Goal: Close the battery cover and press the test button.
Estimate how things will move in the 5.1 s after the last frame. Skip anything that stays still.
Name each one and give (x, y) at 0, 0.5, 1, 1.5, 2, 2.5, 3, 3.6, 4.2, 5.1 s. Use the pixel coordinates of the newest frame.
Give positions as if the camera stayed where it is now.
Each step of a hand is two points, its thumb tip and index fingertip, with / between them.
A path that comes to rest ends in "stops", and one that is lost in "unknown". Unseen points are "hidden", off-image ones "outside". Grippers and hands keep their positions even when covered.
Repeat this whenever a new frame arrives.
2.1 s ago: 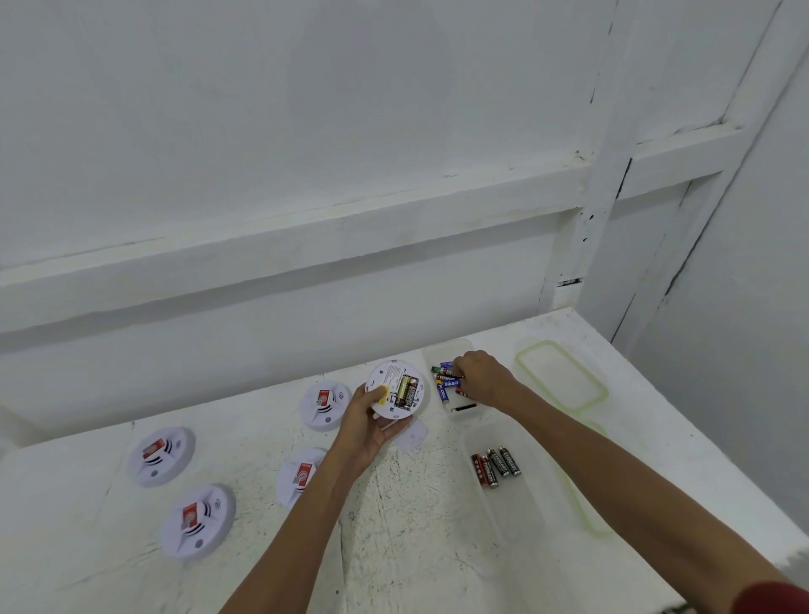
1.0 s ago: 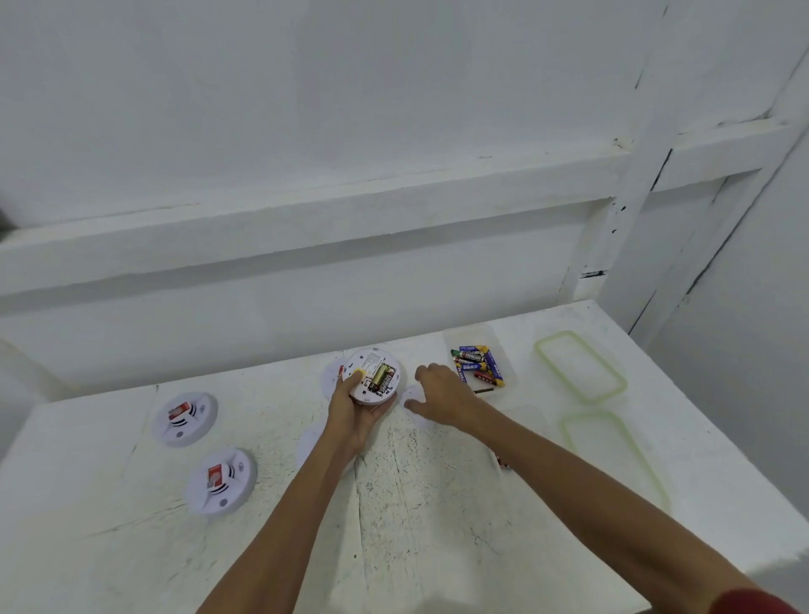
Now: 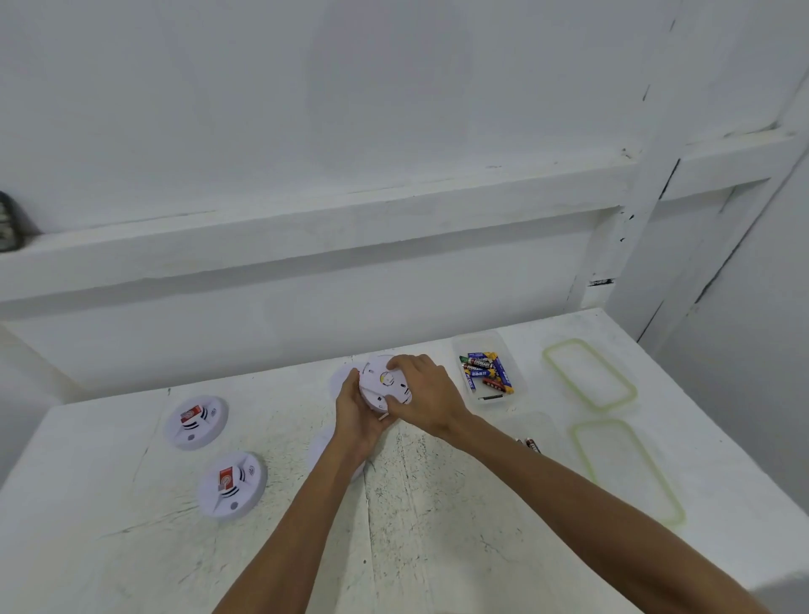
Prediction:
white round smoke alarm: (382, 385) (386, 382) (388, 383) (390, 383) (396, 372) (394, 370) (395, 367) (396, 377) (414, 382) (410, 365)
white plastic battery cover: (386, 381) (391, 380) (392, 381) (394, 381) (398, 369) (395, 368) (396, 365) (397, 373) hidden hidden
left hand: (357, 372)/(384, 369) (383, 383)/(381, 368) (383, 384)/(380, 369) (382, 381)/(384, 370) (387, 371)/(384, 365) (382, 370)/(382, 363) (386, 371)/(386, 361) (389, 367)/(389, 361) (414, 389)/(408, 364) (390, 359)/(400, 363)
right hand: (388, 398)/(391, 367) (391, 393)/(395, 364) (391, 395)/(397, 359) (382, 407)/(400, 359) (390, 402)/(412, 358) (389, 400)/(408, 356) (389, 396)/(411, 355) (391, 385)/(409, 346) (421, 349)/(414, 377) (427, 358)/(426, 335)

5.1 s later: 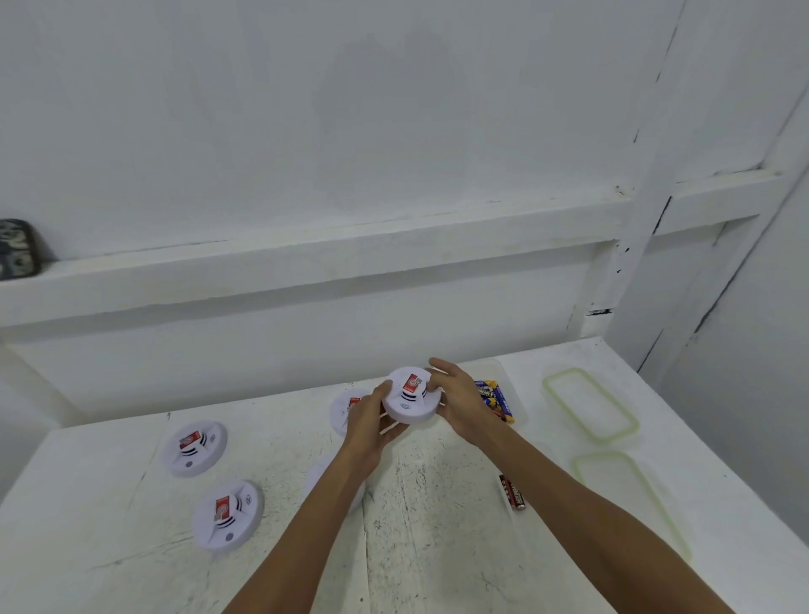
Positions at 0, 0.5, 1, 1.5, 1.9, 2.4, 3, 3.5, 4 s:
white round smoke alarm: (411, 394) (406, 384) (409, 381) stops
left hand: (391, 388)/(400, 392) (416, 397)/(392, 377) (418, 399)/(397, 369) (421, 391)/(398, 357) (423, 389)/(399, 356) (423, 395)/(398, 360) (426, 392)/(401, 358) (398, 372)/(396, 356) (396, 377)/(395, 358)
right hand: (428, 387)/(427, 363) (425, 373)/(419, 366) (426, 369)/(423, 360) stops

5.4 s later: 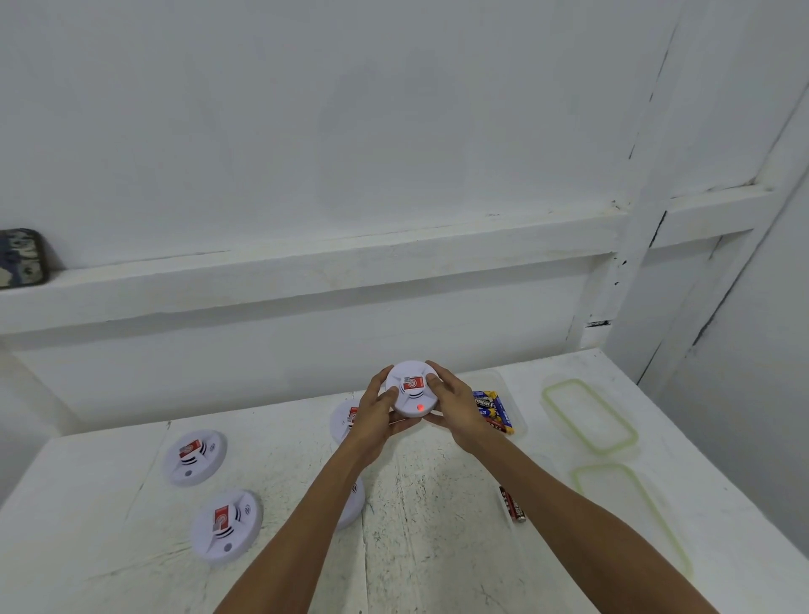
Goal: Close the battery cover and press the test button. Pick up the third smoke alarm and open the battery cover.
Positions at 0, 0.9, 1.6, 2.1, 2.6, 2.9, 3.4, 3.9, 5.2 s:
white round smoke alarm: (412, 389) (413, 389) (397, 391) (321, 410) (265, 435) (264, 440) stops
white round smoke alarm: (348, 420) (348, 420) (348, 420) (348, 420) (348, 420) (348, 420) (350, 420) (352, 420) (414, 460)
left hand: (398, 385)/(395, 370) (398, 388)/(396, 371) (381, 390)/(380, 374) (307, 412)/(299, 406) (250, 451)/(256, 437) (249, 457)/(260, 448) (267, 426)/(279, 405) (326, 435)/(334, 421) (401, 467)/(394, 447)
right hand: (429, 376)/(428, 364) (429, 378)/(427, 365) (413, 377)/(410, 367) (338, 397)/(338, 395) (282, 429)/(297, 420) (286, 433)/(291, 434) (330, 410)/(325, 401) (369, 427)/(379, 407) (433, 455)/(446, 450)

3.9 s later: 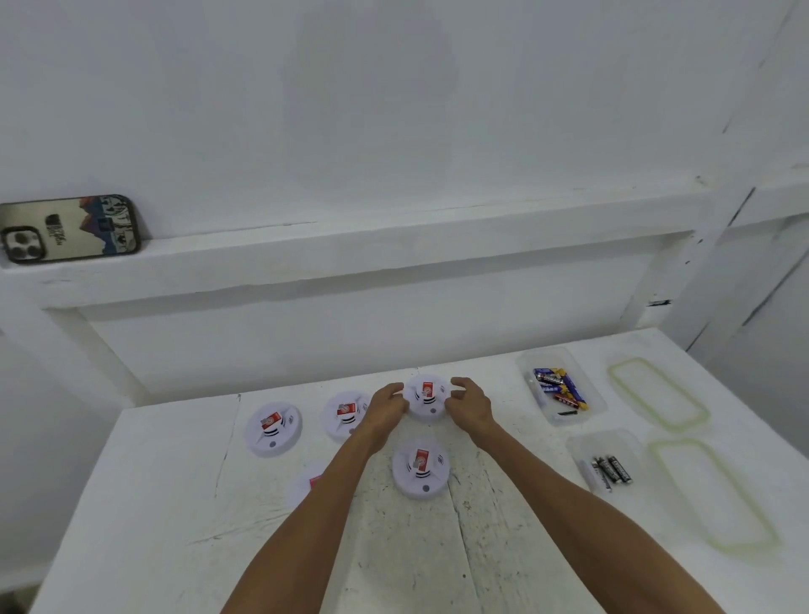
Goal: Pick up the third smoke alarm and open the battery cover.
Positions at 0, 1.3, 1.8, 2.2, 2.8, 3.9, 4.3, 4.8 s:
white round smoke alarm: (429, 395) (507, 434) (518, 456) (520, 458) (517, 457) (502, 452) stops
left hand: (401, 409)/(402, 396) (490, 440)/(478, 421) (496, 460)/(494, 441) (496, 460)/(495, 443) (496, 464)/(496, 445) (478, 428)/(506, 432) (480, 430)/(512, 433) (475, 439)/(495, 437)
right hand: (449, 401)/(453, 383) (524, 429)/(534, 425) (507, 466)/(529, 438) (509, 469)/(528, 440) (508, 472)/(525, 441) (499, 463)/(517, 439) (489, 482)/(511, 448) (489, 478)/(511, 442)

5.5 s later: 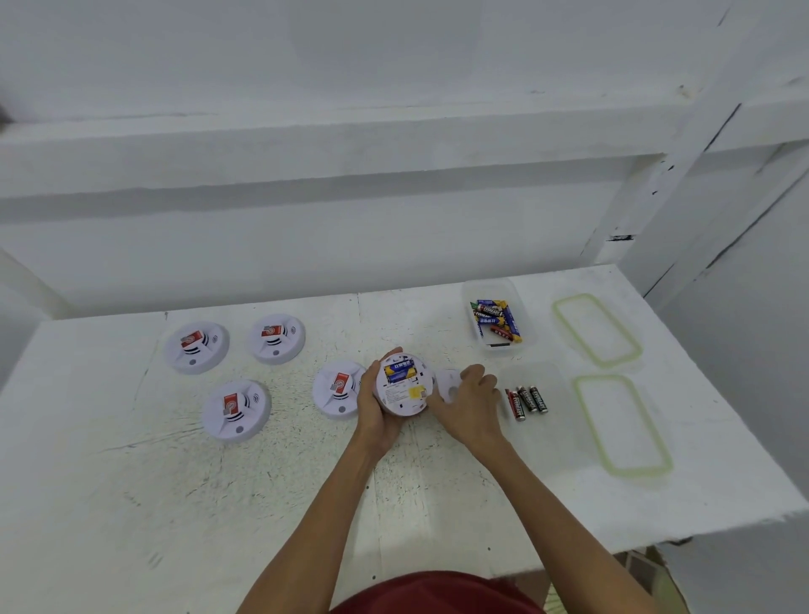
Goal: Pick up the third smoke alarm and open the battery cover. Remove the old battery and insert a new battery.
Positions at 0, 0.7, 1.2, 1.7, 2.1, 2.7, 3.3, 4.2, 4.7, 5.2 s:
white round smoke alarm: (403, 384) (404, 386) (411, 387) (410, 387) (429, 390) (434, 395) (426, 397) stops
blue and yellow AA battery: (398, 366) (398, 366) (407, 370) (406, 372) (430, 371) (479, 387) (525, 403) stops
blue and yellow AA battery: (401, 375) (401, 375) (401, 375) (401, 375) (401, 375) (401, 375) (428, 370) hidden hidden (422, 373)
left hand: (376, 369)/(401, 359) (381, 375)/(406, 359) (391, 364)/(420, 364) (392, 367)/(427, 367) (406, 367)/(444, 368) (428, 372)/(450, 371) (411, 374)/(442, 373) (407, 376)/(435, 370) (403, 375)/(426, 370) (401, 373)/(435, 371)
right hand: (424, 391)/(462, 380) (431, 380)/(425, 373) (435, 367)/(431, 373) (419, 370)/(426, 366) (456, 353)/(459, 344) (523, 393)/(522, 389) (420, 380)/(431, 368) (408, 380)/(410, 369) (408, 383)/(405, 375) (421, 379)/(418, 367)

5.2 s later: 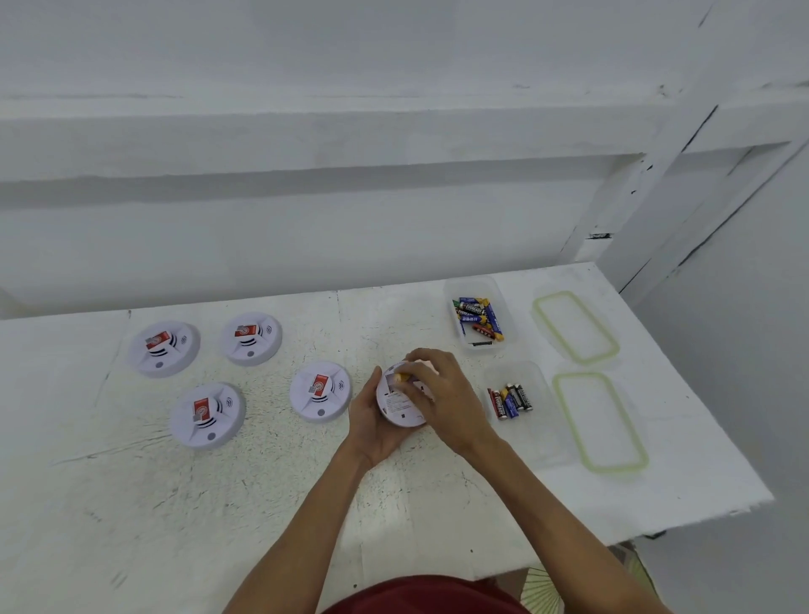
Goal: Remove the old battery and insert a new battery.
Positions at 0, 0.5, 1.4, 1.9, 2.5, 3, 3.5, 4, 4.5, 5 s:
white round smoke alarm: (403, 395) (410, 391) (404, 382) stops
blue and yellow AA battery: (404, 377) (514, 365) (498, 402) stops
blue and yellow AA battery: hidden hidden hidden hidden hidden hidden (473, 291) (411, 350) (400, 367) (402, 366)
right hand: (403, 380)/(400, 368) (512, 372)/(510, 360) (506, 352)/(501, 349) (501, 312)/(485, 298) (480, 318)/(478, 305) (493, 319)/(488, 316) (487, 292)/(483, 284) (419, 341)/(416, 334) (416, 362)/(414, 355) (417, 349)/(412, 352)

